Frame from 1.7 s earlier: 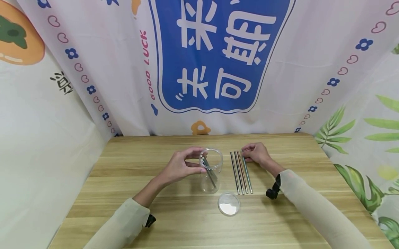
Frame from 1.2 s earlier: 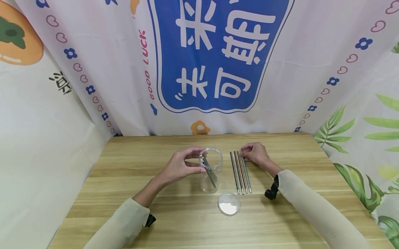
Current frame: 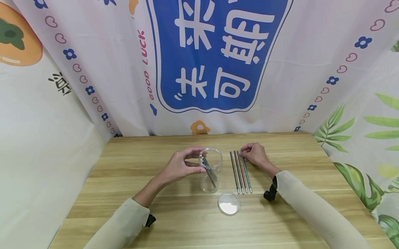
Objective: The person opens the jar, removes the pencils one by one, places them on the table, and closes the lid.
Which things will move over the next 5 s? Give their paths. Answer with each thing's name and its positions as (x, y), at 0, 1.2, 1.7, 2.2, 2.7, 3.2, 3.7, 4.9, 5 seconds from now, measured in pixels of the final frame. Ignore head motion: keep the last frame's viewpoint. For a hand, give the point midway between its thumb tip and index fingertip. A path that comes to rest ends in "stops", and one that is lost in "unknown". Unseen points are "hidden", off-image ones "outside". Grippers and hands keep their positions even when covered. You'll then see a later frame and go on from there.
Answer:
right hand: (235, 153) (230, 141) (224, 141) (217, 145) (207, 153) (201, 159) (200, 161) (198, 164) (198, 164)

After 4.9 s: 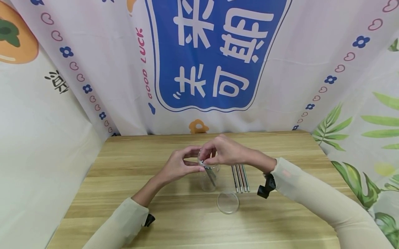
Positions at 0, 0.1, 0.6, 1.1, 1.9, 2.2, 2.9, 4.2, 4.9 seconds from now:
dark blue pencil: (210, 174) (210, 174) (208, 173) (208, 169) (213, 154) (215, 149) (218, 141) (235, 128) (245, 141)
right hand: (197, 163) (197, 163) (198, 159) (201, 153) (209, 136) (213, 128) (221, 118) (243, 103) (244, 114)

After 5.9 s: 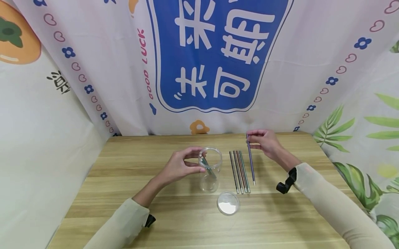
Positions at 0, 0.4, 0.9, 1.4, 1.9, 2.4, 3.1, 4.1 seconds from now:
dark blue pencil: (251, 159) (252, 165) (251, 170) (249, 171) stops
right hand: (241, 136) (241, 142) (240, 147) (239, 150) (238, 151) (238, 151) (237, 152) (234, 142)

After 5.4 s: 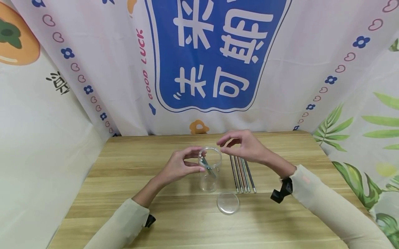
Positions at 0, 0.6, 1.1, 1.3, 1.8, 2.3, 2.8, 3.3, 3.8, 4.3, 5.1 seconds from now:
turquoise pencil: (209, 169) (209, 169) (209, 169) (209, 169) (209, 169) (210, 170) (209, 170) (206, 167) (206, 160) (210, 152) (217, 145)
right hand: (214, 148) (204, 154) (199, 158) (199, 159) (197, 159) (197, 159) (198, 158) (200, 153) (205, 144) (210, 136) (218, 124)

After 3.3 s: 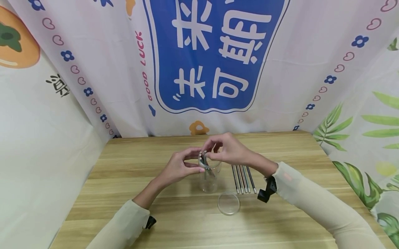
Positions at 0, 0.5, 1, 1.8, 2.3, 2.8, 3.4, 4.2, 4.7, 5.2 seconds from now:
turquoise pencil: (206, 168) (206, 161) (210, 153) (217, 145) (219, 141) (224, 134) (231, 128) (247, 136) (253, 147) (255, 159)
right hand: (199, 153) (205, 145) (209, 137) (218, 125) (222, 118) (230, 111) (241, 105) (249, 112) (247, 123) (245, 136)

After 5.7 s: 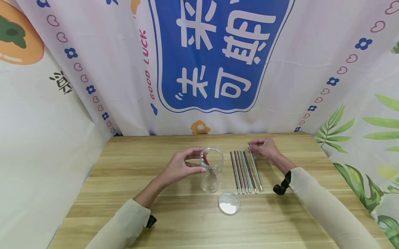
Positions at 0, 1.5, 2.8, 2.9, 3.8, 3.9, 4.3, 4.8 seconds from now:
right hand: (244, 146) (241, 152) (232, 141) (229, 141) (208, 153) (207, 154) (201, 159) (200, 162)

